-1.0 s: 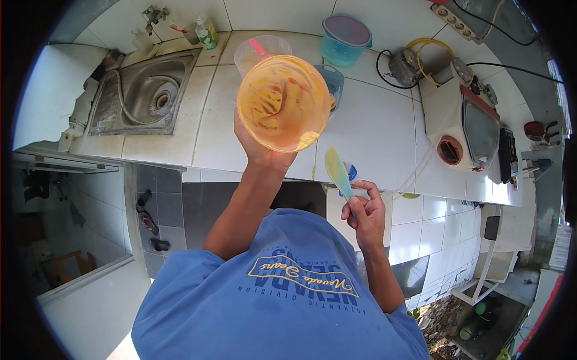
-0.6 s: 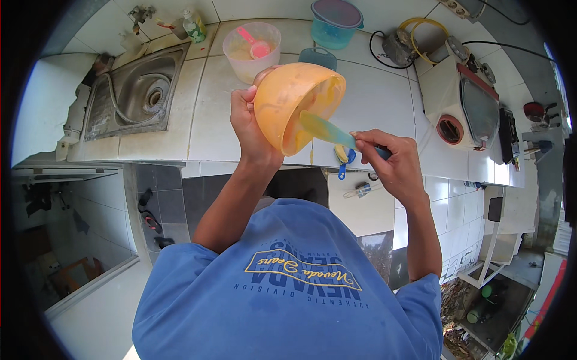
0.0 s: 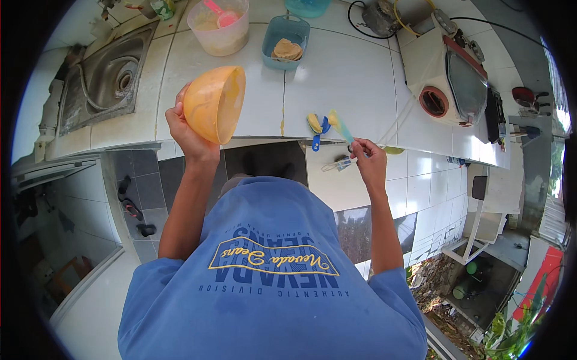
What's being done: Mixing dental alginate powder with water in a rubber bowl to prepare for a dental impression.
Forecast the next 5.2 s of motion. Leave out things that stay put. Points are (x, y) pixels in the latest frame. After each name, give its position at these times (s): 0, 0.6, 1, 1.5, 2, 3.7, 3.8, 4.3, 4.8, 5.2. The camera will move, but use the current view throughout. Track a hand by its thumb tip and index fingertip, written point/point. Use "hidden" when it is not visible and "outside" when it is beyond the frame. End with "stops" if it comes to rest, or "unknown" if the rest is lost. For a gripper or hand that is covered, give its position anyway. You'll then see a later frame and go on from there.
orange mixing bowl: (215, 104) (200, 133) (196, 139) (245, 123) (221, 127) (218, 135) (217, 135) (216, 137) (214, 139) (212, 140)
light blue spatula: (345, 132) (329, 139) (328, 133) (269, 150) (332, 143) (335, 140) (334, 141) (334, 139) (336, 135) (332, 133)
left hand: (177, 104)/(193, 81) (167, 136)/(181, 117) (163, 144)/(177, 126) (220, 126)/(238, 109) (199, 126)/(214, 113) (196, 135)/(210, 121) (196, 136)/(209, 122) unknown
right hand: (354, 142)/(352, 140) (337, 152)/(339, 145) (336, 147)/(336, 139) (293, 165)/(289, 150) (346, 156)/(346, 151) (350, 154)/(350, 148) (349, 155)/(349, 149) (349, 152)/(349, 146) (349, 146)/(349, 140) (345, 144)/(345, 138)

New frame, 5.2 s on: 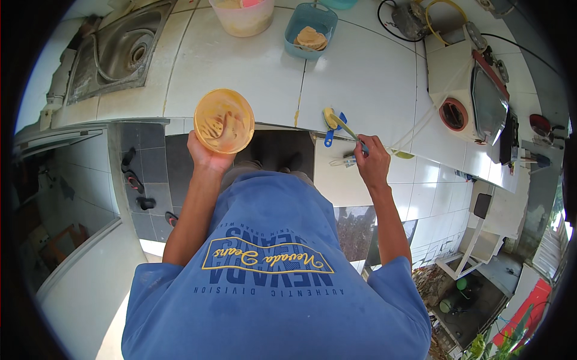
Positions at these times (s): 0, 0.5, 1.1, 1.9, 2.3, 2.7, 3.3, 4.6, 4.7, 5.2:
orange mixing bowl: (224, 121) (256, 103) (259, 67) (256, 43) (236, 47) (240, 45) (254, 60) (217, 106) (213, 107) (209, 107)
light blue spatula: (348, 130) (302, 107) (271, 53) (273, 54) (249, 84) (300, 110) (340, 121) (343, 126) stops
left hand: (201, 121)/(218, 106) (226, 85)/(257, 78) (233, 54)/(265, 41) (220, 22)/(265, 9) (199, 40)/(227, 22) (202, 42)/(230, 22) (205, 47)/(239, 26) (179, 96)/(202, 78) (176, 96)/(198, 81) (173, 101)/(193, 84)
right hand: (360, 143)/(360, 137) (338, 127)/(336, 113) (305, 93)/(288, 70) (294, 68)/(298, 74) (264, 102)/(245, 108) (308, 131)/(307, 110) (355, 141)/(358, 128) (348, 143)/(350, 134) stops

